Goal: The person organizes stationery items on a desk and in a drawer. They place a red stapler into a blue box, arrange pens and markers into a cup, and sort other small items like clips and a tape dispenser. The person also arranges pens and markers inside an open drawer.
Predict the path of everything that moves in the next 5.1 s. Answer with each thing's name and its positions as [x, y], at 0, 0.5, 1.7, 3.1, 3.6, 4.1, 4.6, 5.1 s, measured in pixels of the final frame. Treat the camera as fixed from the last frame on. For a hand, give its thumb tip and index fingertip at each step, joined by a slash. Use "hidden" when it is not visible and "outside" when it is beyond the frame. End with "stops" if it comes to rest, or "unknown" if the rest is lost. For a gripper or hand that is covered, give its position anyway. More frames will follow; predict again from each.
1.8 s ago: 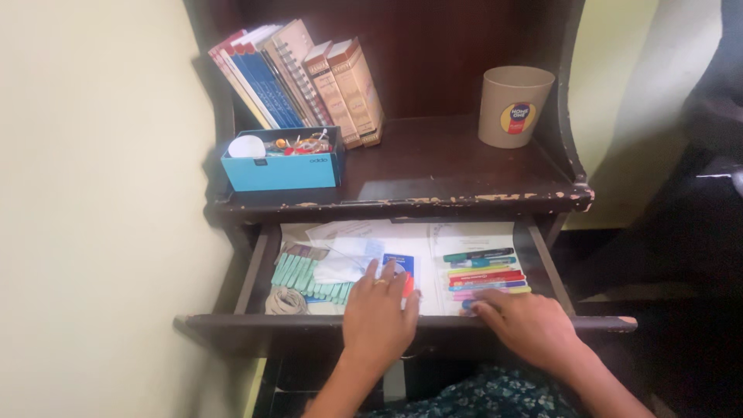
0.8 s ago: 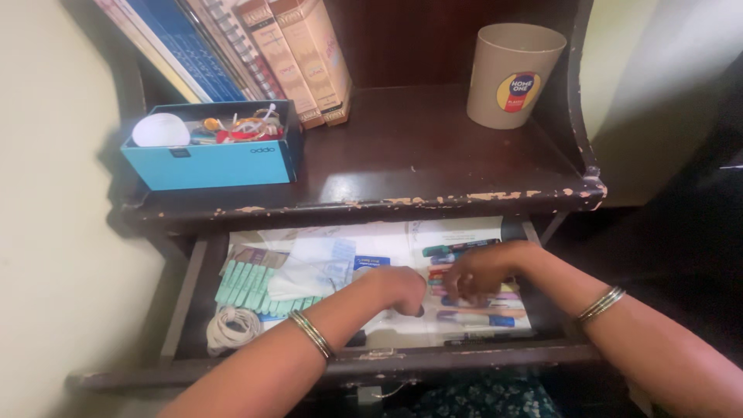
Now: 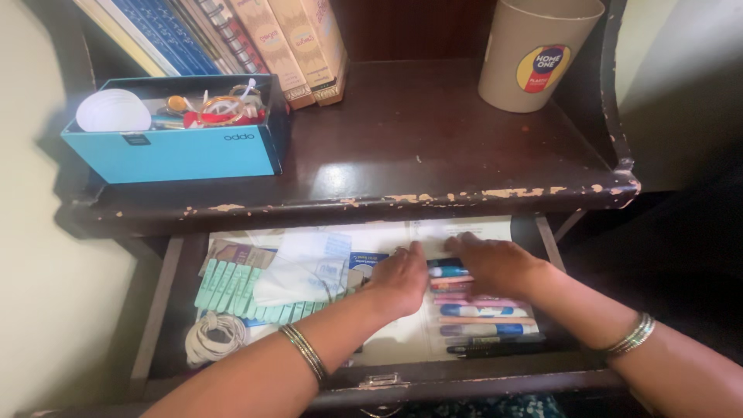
bunch of colourful pens and markers: [482, 302] [467, 285] [447, 285] [451, 261] [446, 248] [453, 242] [450, 246] [468, 257]
left hand: [415, 280]/[410, 257] [410, 270]/[414, 258] [402, 296]/[400, 284] [434, 337]/[412, 286] [429, 346]/[426, 324] [430, 253]/[427, 254] [455, 282]/[448, 248] [474, 313]/[483, 226]
right hand: [477, 300]/[451, 253] [475, 338]/[451, 323] [472, 341]/[413, 251] [465, 279]/[461, 251] [465, 269]/[458, 241] [466, 271]/[467, 257] [447, 278]/[445, 253] [447, 285]/[441, 261]

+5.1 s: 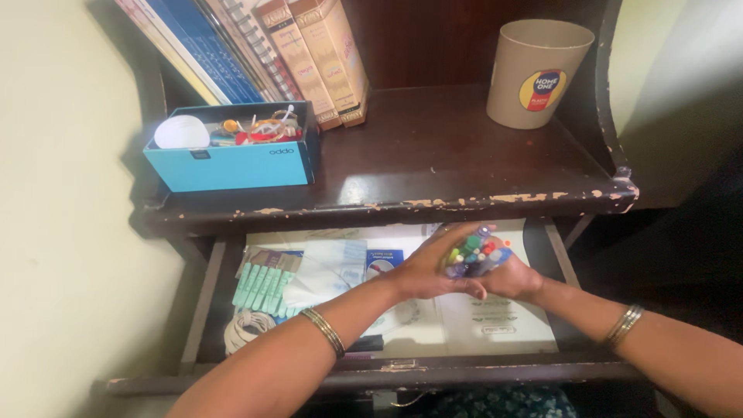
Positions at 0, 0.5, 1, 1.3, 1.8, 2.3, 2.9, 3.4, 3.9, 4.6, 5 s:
bunch of colourful pens and markers: [476, 254] [467, 252] [466, 253] [461, 250] [455, 248] [466, 267] [474, 125] [445, 133] [448, 141] [444, 136] [438, 139]
left hand: [482, 303]/[488, 228] [480, 285]/[469, 244] [481, 279]/[474, 242] [479, 275]/[462, 253] [480, 267]/[466, 236] [477, 319]/[479, 280] [455, 192]/[426, 111] [456, 202]/[424, 148] [439, 181]/[431, 134] [402, 144]/[389, 118] [408, 144]/[399, 130]
right hand: [459, 286]/[453, 264] [447, 284]/[442, 266] [448, 290]/[443, 263] [445, 289]/[440, 261] [443, 288]/[439, 267] [469, 298]/[453, 273] [453, 139]/[448, 137] [436, 114]/[446, 121] [469, 120]/[468, 107] [489, 105]/[493, 99] [450, 122]/[477, 120]

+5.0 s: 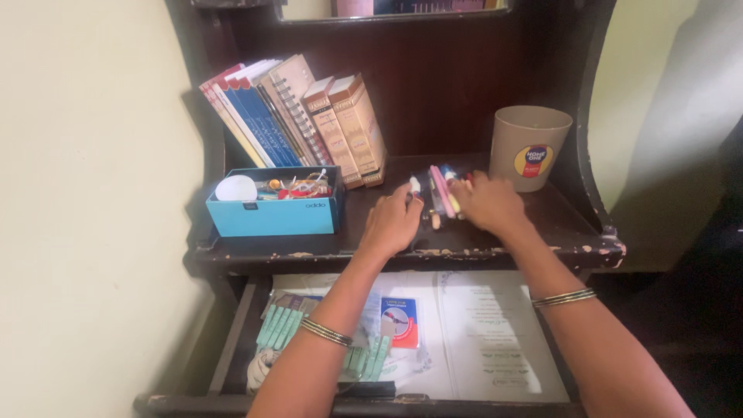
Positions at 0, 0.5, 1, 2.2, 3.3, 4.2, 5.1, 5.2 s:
bunch of colourful pens and markers: [441, 195] [443, 181] [451, 193] [443, 200] [454, 166] [451, 168] [426, 173] [421, 171]
left hand: [416, 199]/[409, 187] [445, 200]/[427, 188] [456, 198]/[440, 190] [443, 192]/[423, 175] [455, 209]/[425, 144] [451, 200]/[424, 141] [450, 202]/[417, 159] [447, 201]/[424, 167]
right hand: [451, 181]/[474, 180] [430, 176]/[458, 183] [433, 173]/[445, 201] [427, 197]/[427, 184] [432, 185]/[440, 149] [431, 191]/[437, 160] [417, 207]/[423, 154] [416, 203]/[424, 155]

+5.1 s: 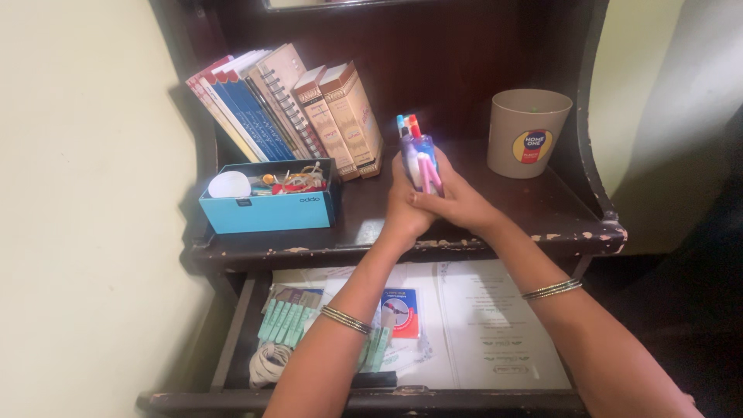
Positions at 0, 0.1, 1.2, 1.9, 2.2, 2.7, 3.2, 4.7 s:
bunch of colourful pens and markers: [421, 165] [417, 163] [452, 163] [455, 165] [445, 166] [450, 163] [451, 167] [444, 165]
left hand: [447, 193]/[412, 150] [444, 192]/[420, 158] [461, 212]/[417, 143] [462, 216]/[421, 137] [462, 201]/[425, 136] [455, 211]/[400, 135] [454, 217]/[414, 134] [459, 216]/[398, 139]
right hand: [413, 200]/[418, 145] [412, 196]/[419, 146] [424, 180]/[430, 163] [425, 175]/[450, 130] [412, 178]/[450, 132] [417, 177]/[445, 133] [427, 185]/[428, 151] [417, 184]/[433, 150]

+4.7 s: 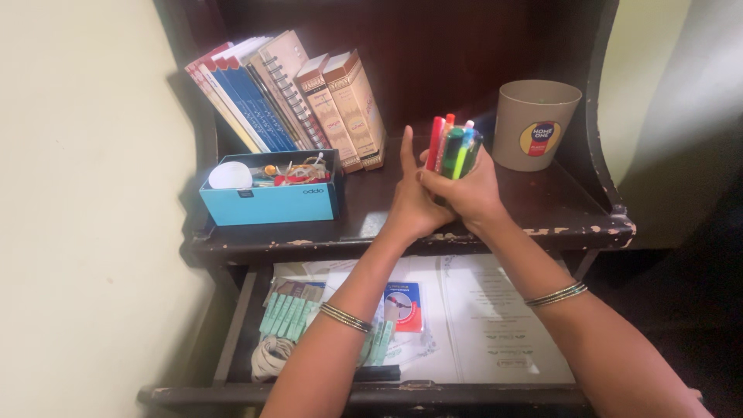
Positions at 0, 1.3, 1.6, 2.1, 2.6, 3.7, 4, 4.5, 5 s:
bunch of colourful pens and markers: [450, 156] [539, 55] [530, 62] [542, 76] stops
blue cardboard box: [271, 190] [271, 190] [271, 190] [271, 190] [271, 190] [273, 190] [321, 191] [347, 183] [415, 186]
pile of small stationery items with white round lid: [269, 173] [269, 173] [269, 173] [269, 173] [269, 173] [269, 173] [318, 172] [343, 165] [409, 168]
left hand: [464, 208]/[403, 129] [456, 204]/[416, 145] [455, 204]/[422, 151] [451, 199]/[418, 151] [426, 193]/[409, 151] [359, 198]/[333, 177] [416, 208]/[381, 170] [286, 165]/[253, 166] [351, 165]/[344, 164]
right hand: [422, 175]/[439, 140] [528, 65]/[561, 52] [522, 70]/[555, 87] [570, 63]/[602, 58] [441, 181]/[445, 164] [436, 200]/[439, 189] [441, 197]/[443, 186] [413, 231]/[406, 166] [468, 223]/[463, 177]

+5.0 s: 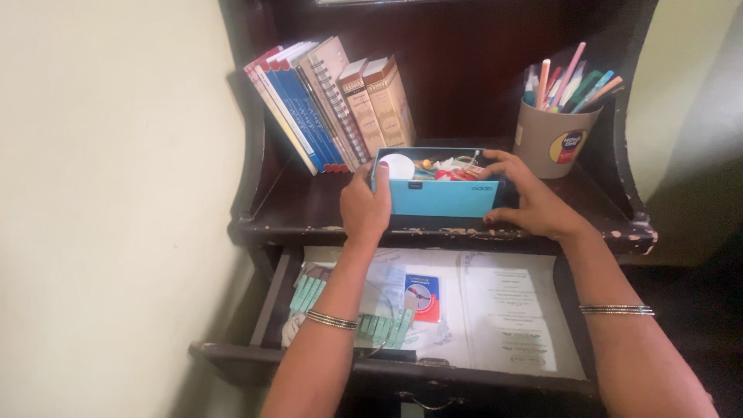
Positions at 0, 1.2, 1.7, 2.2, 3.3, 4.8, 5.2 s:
blue cardboard box: [439, 186] [457, 185] [457, 172] [455, 167] [487, 107] [307, 180] [307, 178]
pile of small stationery items with white round lid: [434, 168] [457, 170] [456, 155] [459, 148] [462, 166] stops
left hand: [381, 162]/[375, 161] [460, 212]/[417, 162] [439, 194]/[422, 167] [437, 197]/[432, 164] [433, 198]/[421, 165] [363, 186]/[353, 165] [373, 192]/[345, 152]
right hand: [486, 222]/[483, 179] [487, 212]/[485, 152] [465, 205]/[467, 176] [472, 190]/[484, 171] [526, 145]/[522, 144] [478, 200]/[497, 156] [505, 185]/[497, 164]

